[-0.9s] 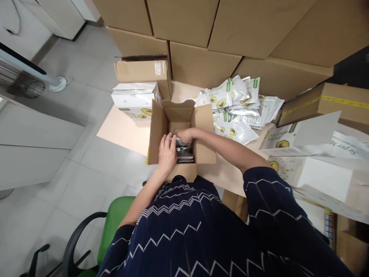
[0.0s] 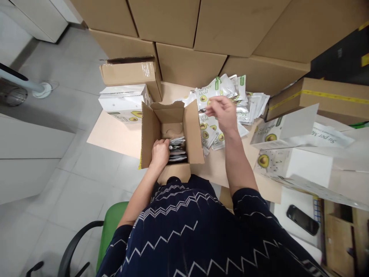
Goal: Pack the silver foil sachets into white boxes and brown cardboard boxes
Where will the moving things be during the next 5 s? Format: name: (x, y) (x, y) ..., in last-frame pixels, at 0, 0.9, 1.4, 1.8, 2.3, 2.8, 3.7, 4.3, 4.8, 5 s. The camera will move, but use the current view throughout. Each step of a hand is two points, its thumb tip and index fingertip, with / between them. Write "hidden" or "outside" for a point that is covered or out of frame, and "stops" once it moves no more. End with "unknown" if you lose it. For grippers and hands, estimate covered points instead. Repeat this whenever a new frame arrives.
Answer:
silver foil sachet: (206, 142) (204, 146) (215, 143) (225, 120) (166, 134) (169, 138) (173, 138) stops
right hand: (206, 107)/(201, 106) (202, 154)/(204, 154) (216, 140)/(216, 138) (224, 118)/(223, 113) (168, 129)/(165, 129) (168, 136)/(167, 136) (185, 108)/(182, 107) (203, 143)/(211, 139) (202, 145)/(202, 130) (202, 144)/(205, 134)

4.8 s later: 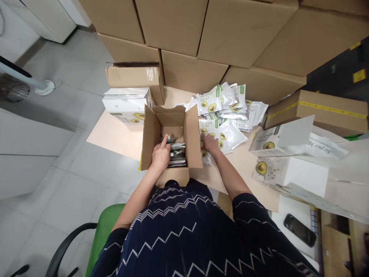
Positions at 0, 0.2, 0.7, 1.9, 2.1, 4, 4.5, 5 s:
silver foil sachet: (205, 141) (204, 141) (219, 132) (166, 132) (167, 134) (174, 135) hidden hidden
silver foil sachet: (209, 124) (209, 124) (209, 124) hidden hidden (232, 106) (166, 126) (166, 131)
left hand: (166, 150)/(170, 150) (166, 150)/(170, 149) (166, 151)/(171, 150) (168, 149)/(168, 135) stops
right hand: (201, 149)/(202, 134) (201, 148)/(205, 138) (223, 132)/(223, 132) (166, 138)/(166, 138) (166, 138)/(167, 139) (241, 109)/(240, 105) (170, 123)/(166, 121) (167, 132)/(166, 134)

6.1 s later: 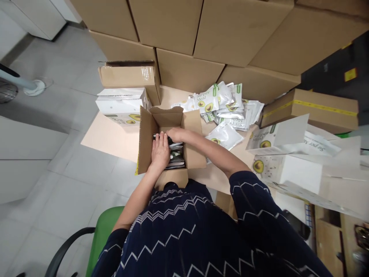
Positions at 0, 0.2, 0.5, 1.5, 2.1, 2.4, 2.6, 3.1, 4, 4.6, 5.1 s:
silver foil sachet: (206, 153) (206, 153) (212, 146) (232, 105) (162, 128) (163, 130) (163, 131) (164, 132) (173, 133) hidden hidden
silver foil sachet: (227, 137) (227, 137) (227, 137) (227, 137) (227, 137) (227, 137) (227, 137) (227, 137) (214, 133) (210, 132) (225, 97)
right hand: (169, 141)/(167, 139) (193, 113)/(190, 108) (216, 147)/(224, 144) (241, 123)/(245, 113) (164, 131)/(160, 128) (166, 134)/(163, 131) (171, 133)/(167, 133) (168, 135)/(167, 136) unknown

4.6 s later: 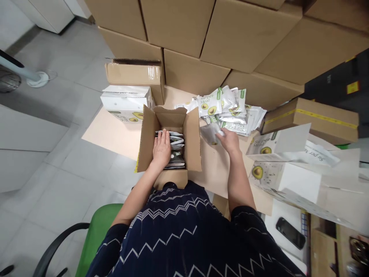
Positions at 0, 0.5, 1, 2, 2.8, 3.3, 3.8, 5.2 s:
silver foil sachet: (212, 134) (231, 100) (165, 125) (168, 129) (172, 128) hidden hidden hidden
silver foil sachet: (187, 107) (187, 107) (187, 107) (187, 107) (189, 108) (206, 123) hidden (167, 125)
right hand: (218, 134)/(219, 131) (238, 114)/(237, 107) (170, 124)/(170, 123) (169, 132)/(170, 133) (194, 116)/(196, 117) (203, 133)/(206, 130) unknown

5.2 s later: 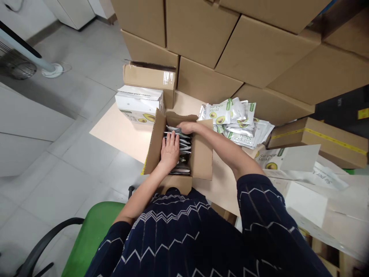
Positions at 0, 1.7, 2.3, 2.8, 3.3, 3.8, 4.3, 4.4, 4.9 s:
silver foil sachet: hidden (211, 152) (224, 145) (242, 137) (179, 121) (175, 126) (175, 127) (175, 128) (174, 131)
right hand: (183, 133)/(176, 132) (207, 157)/(209, 161) unknown

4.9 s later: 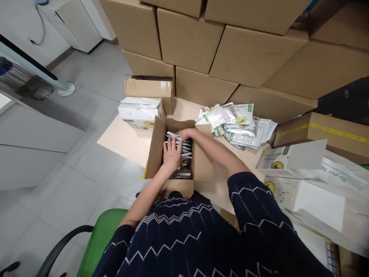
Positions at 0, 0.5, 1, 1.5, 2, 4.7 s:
silver foil sachet: (216, 116) (216, 116) (216, 116) (210, 127) (195, 120) (176, 138)
left hand: (183, 158)/(180, 140) (182, 156)/(175, 136) (183, 157)/(179, 135) (187, 158)/(182, 133) (186, 154)/(184, 133) (188, 149)/(184, 137)
right hand: (179, 142)/(175, 139) (178, 139)/(175, 138) (213, 119)/(216, 120) (214, 132)/(212, 132) (220, 124)/(212, 118) (176, 139)/(180, 141)

